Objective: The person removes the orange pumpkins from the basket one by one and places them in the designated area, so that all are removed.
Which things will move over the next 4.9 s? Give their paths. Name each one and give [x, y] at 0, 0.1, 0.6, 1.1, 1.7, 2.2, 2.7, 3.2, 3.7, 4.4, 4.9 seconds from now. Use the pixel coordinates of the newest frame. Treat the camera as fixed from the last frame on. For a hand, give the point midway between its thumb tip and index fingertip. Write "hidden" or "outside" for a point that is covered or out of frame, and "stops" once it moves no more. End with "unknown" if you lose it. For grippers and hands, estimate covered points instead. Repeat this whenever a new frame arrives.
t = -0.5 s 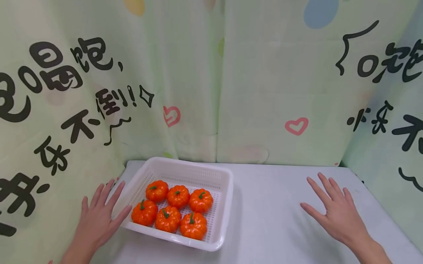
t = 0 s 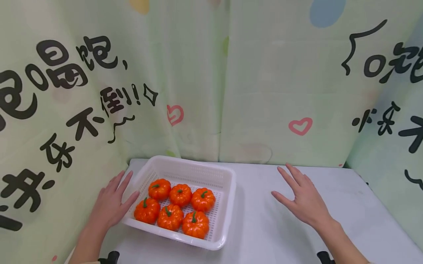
small orange pumpkin: [203, 200] [203, 200] [203, 200] [203, 200] [203, 200] [203, 200] [202, 199] [201, 199] [203, 195] [222, 171] [243, 167]
right hand: [279, 180] [273, 178] [243, 170] [222, 169] [208, 184] [206, 194] [206, 198] [206, 200] [207, 195] [226, 171] [246, 167]

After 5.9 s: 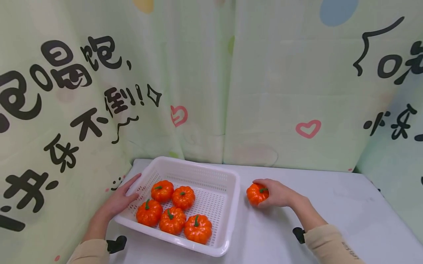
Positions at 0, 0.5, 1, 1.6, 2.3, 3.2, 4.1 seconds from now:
right hand: [260, 193] [257, 196] [257, 195] [266, 186] [257, 170] [219, 162] [194, 173]

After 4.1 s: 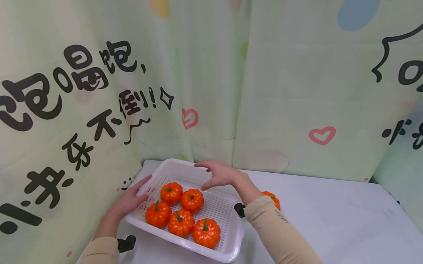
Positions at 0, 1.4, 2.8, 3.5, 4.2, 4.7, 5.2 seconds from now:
small orange pumpkin: [192, 200] [192, 201] [191, 197] [204, 180] [237, 168] [264, 171] [284, 184]
right hand: [204, 176] [193, 197] [196, 198] [207, 181] [239, 168] [264, 172] [283, 183]

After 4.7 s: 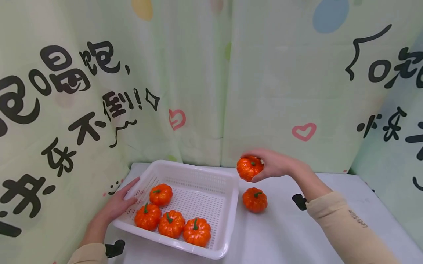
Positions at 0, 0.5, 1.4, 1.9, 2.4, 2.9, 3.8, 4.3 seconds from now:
small orange pumpkin: [250, 168] [269, 179] [281, 199] [281, 202] [276, 204] stops
right hand: [251, 169] [269, 179] [281, 198] [281, 201] [282, 197] [280, 183] [230, 173] [207, 192]

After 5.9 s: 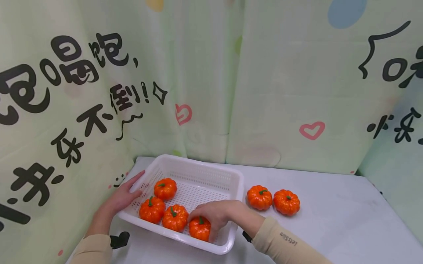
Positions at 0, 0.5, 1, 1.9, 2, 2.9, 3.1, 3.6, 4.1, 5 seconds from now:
small orange pumpkin: [200, 227] [204, 210] [226, 187] [279, 182] [283, 182] [311, 193] [313, 196] [314, 202] [313, 204] [311, 204]
right hand: [204, 230] [207, 211] [227, 187] [279, 181] [283, 181] [309, 192] [311, 194] [312, 200] [311, 199] [308, 187]

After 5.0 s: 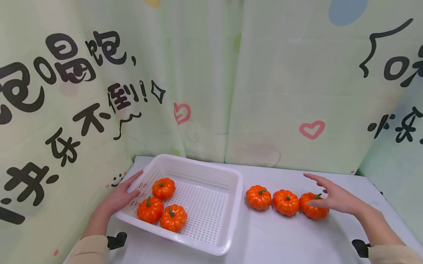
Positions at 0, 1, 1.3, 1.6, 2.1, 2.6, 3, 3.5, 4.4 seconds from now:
right hand: [308, 187] [256, 169] [238, 168] [224, 169] [207, 172] [191, 177] [182, 187] [178, 205] [176, 220]

